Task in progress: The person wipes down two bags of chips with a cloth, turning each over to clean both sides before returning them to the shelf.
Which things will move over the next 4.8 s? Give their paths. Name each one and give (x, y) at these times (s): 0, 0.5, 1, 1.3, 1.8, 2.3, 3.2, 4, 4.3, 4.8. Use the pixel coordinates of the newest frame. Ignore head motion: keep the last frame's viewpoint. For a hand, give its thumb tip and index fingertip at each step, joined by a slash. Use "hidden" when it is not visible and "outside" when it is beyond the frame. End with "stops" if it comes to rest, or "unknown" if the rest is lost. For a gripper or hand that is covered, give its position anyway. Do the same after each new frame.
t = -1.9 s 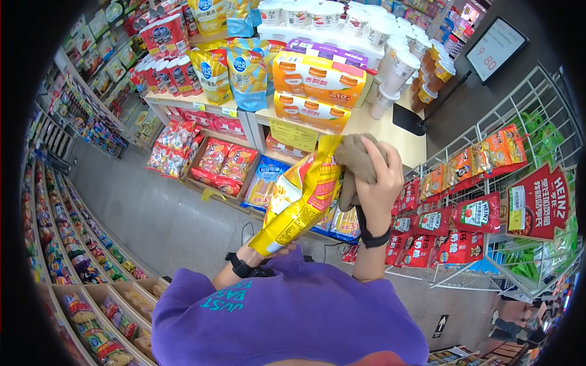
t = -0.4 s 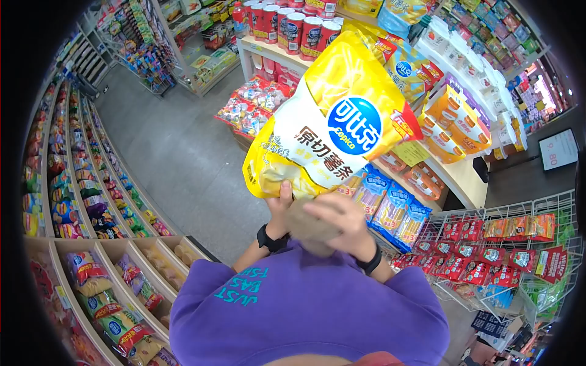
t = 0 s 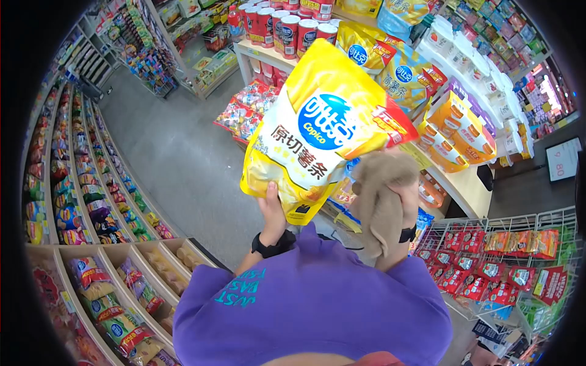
yellow Copico chip bag: (316, 133) (349, 109) (359, 120) (340, 126) (306, 77) (278, 53) outside outside outside outside
light blue and yellow Copico chip bag: (403, 15) (403, 15) (403, 15) (403, 15) (403, 15) (403, 15) (403, 15) (403, 15) (398, 9) outside
brown cloth: (380, 199) (407, 156) (422, 148) (405, 112) (324, 99) (309, 42) outside outside outside outside
left hand: (269, 183)/(265, 170) (314, 143)/(295, 130) (342, 141)/(318, 124) (331, 156)/(300, 135) (294, 108)/(299, 103) (255, 75)/(253, 66) (275, 7)/outside outside outside outside
right hand: (388, 181)/(388, 151) (418, 138)/(417, 122) (416, 157)/(428, 130) (409, 110)/(414, 88) (332, 99)/(316, 76) (315, 43)/(308, 23) outside outside outside outside

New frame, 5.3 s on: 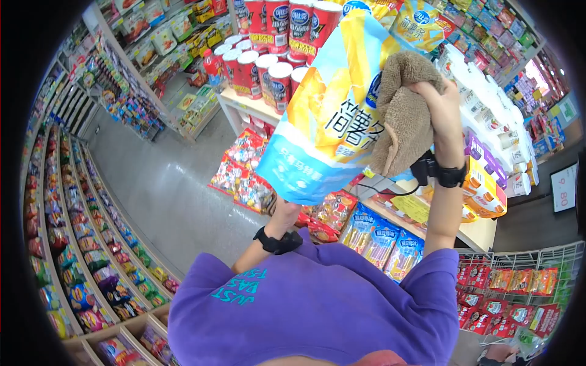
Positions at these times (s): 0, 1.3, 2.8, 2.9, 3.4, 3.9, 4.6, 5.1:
light blue and yellow Copico chip bag: (331, 114) (396, 201) (337, 215) (349, 210) (342, 206) (336, 202) (323, 199) (323, 196)
brown cloth: (403, 112) (402, 294) (388, 249) (415, 202) (426, 215) (428, 227) (378, 277) (425, 260)
left hand: (288, 200)/(291, 162) (371, 267)/(368, 244) (350, 272)/(342, 255) (351, 276)/(342, 258) (349, 279)/(342, 262) (346, 287)/(339, 265) (334, 276)/(331, 252) (331, 283)/(326, 257)
right hand: (409, 85)/(406, 72) (404, 290)/(401, 272) (391, 240)/(388, 229) (417, 195)/(419, 176) (434, 200)/(439, 184) (437, 213)/(448, 198) (384, 278)/(382, 272) (427, 253)/(439, 243)

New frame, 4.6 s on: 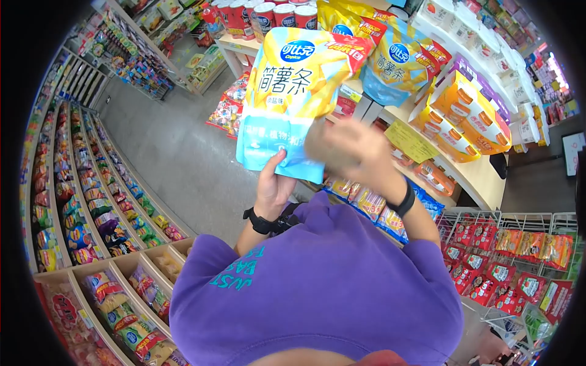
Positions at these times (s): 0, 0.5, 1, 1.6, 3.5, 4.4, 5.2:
light blue and yellow Copico chip bag: (291, 99) (291, 96) (296, 101) (281, 89) (332, 110) (330, 103) (340, 104)
brown cloth: (328, 148) (384, 125) (390, 101) (324, 169) (426, 149) (348, 140) (336, 151)
left hand: (282, 152)/(285, 132) (278, 161)/(279, 139) (290, 159)/(287, 139) (286, 140)/(279, 122) (301, 143)/(295, 127) (315, 147)/(300, 127) (322, 156)/(297, 130)
right hand: (339, 158)/(328, 136) (389, 122)/(393, 95) (397, 99)/(401, 69) (340, 166)/(321, 149) (432, 139)/(428, 126) (361, 129)/(357, 104) (353, 149)/(338, 123)

